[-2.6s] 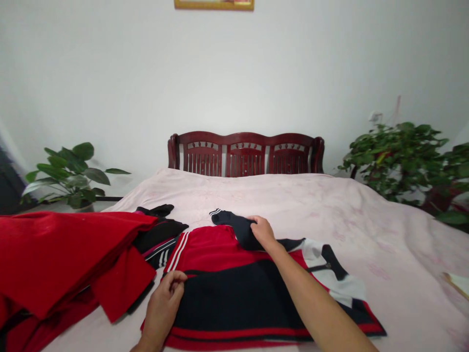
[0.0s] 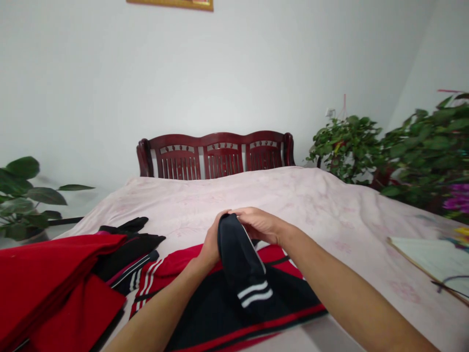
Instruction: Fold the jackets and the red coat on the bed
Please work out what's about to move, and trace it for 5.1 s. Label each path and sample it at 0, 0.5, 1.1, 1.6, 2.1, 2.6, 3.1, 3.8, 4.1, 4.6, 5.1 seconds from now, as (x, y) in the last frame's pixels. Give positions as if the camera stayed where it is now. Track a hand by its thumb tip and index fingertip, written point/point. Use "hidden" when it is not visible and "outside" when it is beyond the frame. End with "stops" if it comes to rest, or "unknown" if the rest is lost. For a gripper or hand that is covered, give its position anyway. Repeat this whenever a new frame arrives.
red, navy and white track jacket: (227, 293) (237, 291) (235, 289) (228, 287) (229, 292) (227, 293) (230, 294) (236, 289) (235, 287) (236, 290) (232, 302)
left hand: (237, 231)/(232, 213) (237, 250)/(232, 242) (205, 254)/(208, 248) (146, 210)/(151, 205) (155, 260)/(163, 260) (163, 255)/(158, 255) (147, 255)/(145, 255) (152, 286)/(153, 286) (160, 305)/(156, 295) (155, 306)/(145, 289) (152, 320)/(146, 293)
right hand: (232, 218)/(227, 215) (240, 227)/(234, 219) (259, 248)/(247, 237) (261, 236)/(258, 238) (276, 240)/(271, 243) (262, 248)/(254, 243) (264, 239)/(267, 240) (268, 254)/(272, 262) (262, 271)/(266, 271) (283, 275)/(286, 282) (312, 286)/(314, 290)

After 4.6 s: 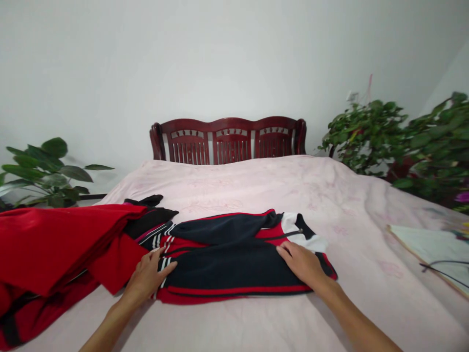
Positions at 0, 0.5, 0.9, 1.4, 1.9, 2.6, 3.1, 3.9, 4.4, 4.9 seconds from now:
red, navy and white track jacket: (238, 255) (235, 263) (234, 270) (235, 267) (234, 267) (237, 265) (239, 266) (237, 267) (243, 267) (237, 268)
left hand: (173, 261)/(165, 249) (172, 269)/(165, 252) (168, 257)/(167, 253) (185, 241)/(188, 233) (180, 243)/(188, 230) (185, 241)/(193, 222) (200, 235)/(202, 236) (179, 229)/(175, 223) (167, 236)/(164, 231) unknown
right hand: (280, 247)/(282, 253) (304, 257)/(306, 261) (307, 245)/(307, 253) (273, 222)/(269, 223) (279, 227)/(270, 222) (280, 226)/(272, 224) (254, 221)/(250, 225) (260, 225)/(261, 215) (248, 236)/(246, 224) (252, 248)/(250, 252)

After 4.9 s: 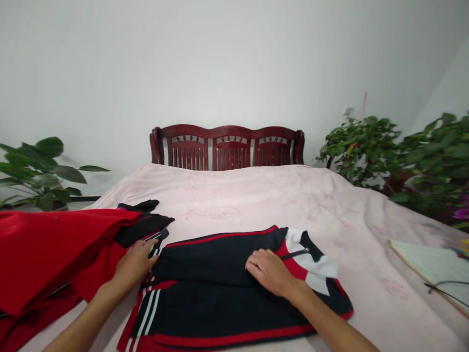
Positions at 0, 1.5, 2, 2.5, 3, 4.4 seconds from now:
red, navy and white track jacket: (234, 284) (231, 291) (228, 289) (226, 289) (227, 291) (235, 288)
right hand: (251, 262)/(249, 266) (299, 324)/(285, 319) (319, 301)/(295, 285) (318, 294)/(300, 284) (294, 287)/(296, 292) (271, 262)/(265, 249)

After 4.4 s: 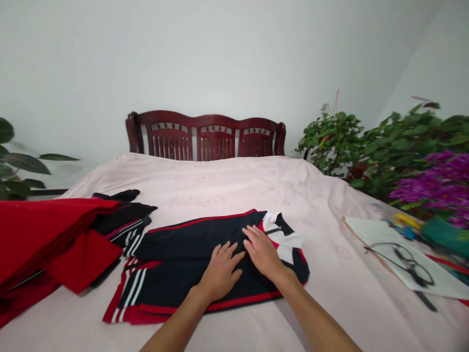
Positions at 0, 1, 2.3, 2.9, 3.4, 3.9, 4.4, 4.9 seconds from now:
red, navy and white track jacket: (216, 262) (226, 260) (229, 260) (227, 259) (224, 261) (225, 261) (215, 262) (214, 265)
left hand: (238, 269)/(247, 254) (131, 258)/(130, 251) (138, 242)/(140, 238) (151, 227)/(149, 233) (141, 240)/(144, 236) (140, 239)/(144, 242) (118, 246)/(125, 254) (126, 250)/(126, 253)
right hand: (248, 238)/(244, 228) (224, 250)/(212, 240) (191, 243)/(182, 224) (166, 238)/(172, 222) (173, 223)/(174, 218) (164, 240)/(166, 218) (143, 265)/(136, 251) (269, 217)/(279, 219)

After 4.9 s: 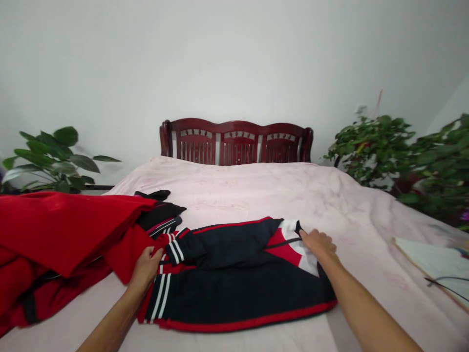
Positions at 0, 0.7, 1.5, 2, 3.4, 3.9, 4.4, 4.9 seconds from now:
red, navy and white track jacket: (242, 274) (264, 265) (269, 265) (263, 264) (267, 264) (266, 264) (268, 265) (262, 262)
left hand: (162, 247)/(161, 250) (193, 230)/(189, 233) (193, 225)/(193, 225) unknown
right hand: (299, 229)/(310, 232) (332, 236)/(333, 238) (277, 243)/(279, 232) (289, 234)/(290, 226) (280, 239)/(277, 233) (279, 241)/(276, 234) (276, 253)/(275, 238) (246, 236)/(247, 223)

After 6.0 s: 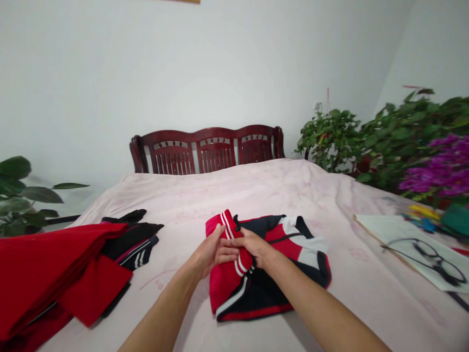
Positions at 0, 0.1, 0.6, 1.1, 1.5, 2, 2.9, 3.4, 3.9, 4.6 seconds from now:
red, navy and white track jacket: (260, 269) (266, 269) (281, 255) (281, 262) (274, 266) (233, 279) (234, 273) stops
left hand: (221, 223)/(231, 228) (225, 224)/(234, 227) (284, 283)/(279, 257) (248, 241)/(240, 235) (245, 235)/(241, 229) (181, 303)/(175, 322) (184, 282)/(178, 264) (180, 303)/(184, 277) (221, 258)/(222, 240) (172, 307)/(191, 284)
right hand: (227, 243)/(227, 233) (240, 243)/(237, 231) (298, 230)/(289, 223) (303, 240)/(311, 229) (295, 241)/(294, 230) (234, 232)/(229, 221) (274, 273)/(281, 256) (286, 276)/(281, 259) (247, 260)/(244, 242) (308, 288)/(279, 279)

